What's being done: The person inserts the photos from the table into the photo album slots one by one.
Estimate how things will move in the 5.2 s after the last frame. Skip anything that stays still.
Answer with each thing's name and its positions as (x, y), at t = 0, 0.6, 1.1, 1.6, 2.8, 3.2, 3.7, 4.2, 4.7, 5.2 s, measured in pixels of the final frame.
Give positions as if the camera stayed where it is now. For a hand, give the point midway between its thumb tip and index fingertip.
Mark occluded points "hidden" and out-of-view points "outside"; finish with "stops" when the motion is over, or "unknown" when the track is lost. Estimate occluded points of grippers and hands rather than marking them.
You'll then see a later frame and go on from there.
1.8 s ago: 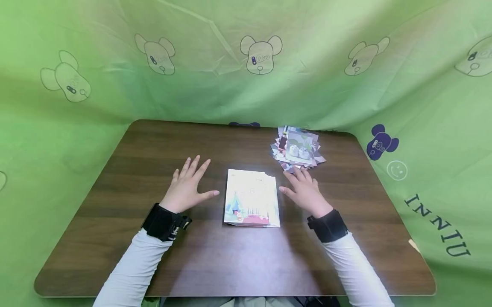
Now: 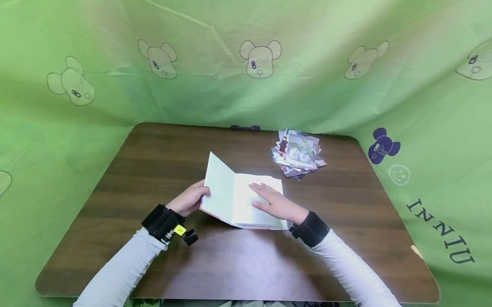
photo of two white fluffy animals: (301, 150) (301, 150) (301, 150) (300, 152) (301, 139) (262, 149) (262, 151) (262, 156) (261, 162) hidden
left hand: (212, 190) (208, 189) (202, 209) (204, 210) (247, 206) (262, 211) stops
right hand: (251, 197) (273, 211) (272, 217) (317, 158) (312, 147) (274, 161) (271, 163) (272, 167) (274, 170) unknown

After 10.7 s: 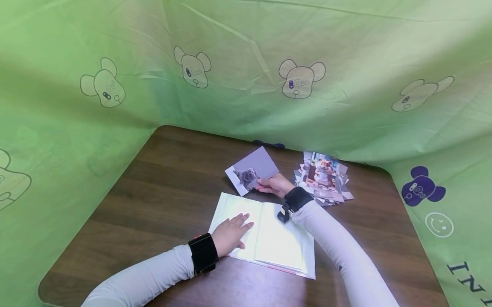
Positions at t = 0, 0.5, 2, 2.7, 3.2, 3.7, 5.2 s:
photo of gray cat on gray background: (252, 171) (253, 176) (252, 177) (246, 194) (242, 205) (240, 215) (238, 221)
right hand: (258, 183) (259, 188) (261, 188) (259, 200) (256, 186) (253, 197) (333, 174)

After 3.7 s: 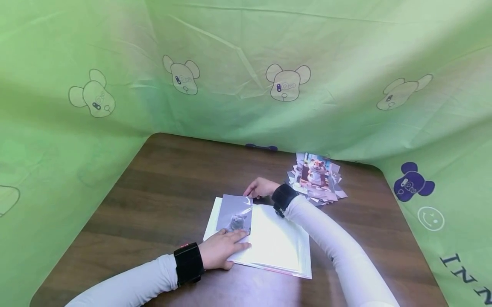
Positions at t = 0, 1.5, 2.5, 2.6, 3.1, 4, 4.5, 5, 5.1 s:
colorful photo of orange and white animal: (316, 175) (316, 175) (324, 170) (320, 167) (285, 175) (280, 177) (278, 177) (280, 181) (282, 184)
left hand: (242, 260) (243, 261) (265, 247) (272, 246) (279, 245) stops
right hand: (247, 200) (325, 174) (335, 176) (331, 174) (293, 188) (287, 189) (285, 190) (288, 193) (291, 195)

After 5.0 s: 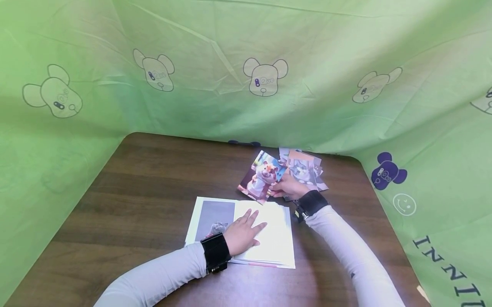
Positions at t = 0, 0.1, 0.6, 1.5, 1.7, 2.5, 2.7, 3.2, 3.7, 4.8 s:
colorful photo of orange and white animal: (261, 177) (263, 180) (260, 194) (258, 228) (258, 229) (247, 212) hidden hidden hidden hidden
pink photo of gray and white cat: (302, 172) (302, 172) (302, 172) (302, 172) (302, 172) (303, 175) (306, 175) (300, 163) (239, 168) (221, 175)
left hand: (264, 238) (264, 238) (266, 244) (264, 262) (265, 262) (244, 234) (224, 233) (200, 242) (223, 234) (222, 235)
right hand: (271, 189) (273, 191) (273, 198) (266, 209) (268, 198) (320, 180) (322, 178) (312, 168) (250, 177) (228, 186)

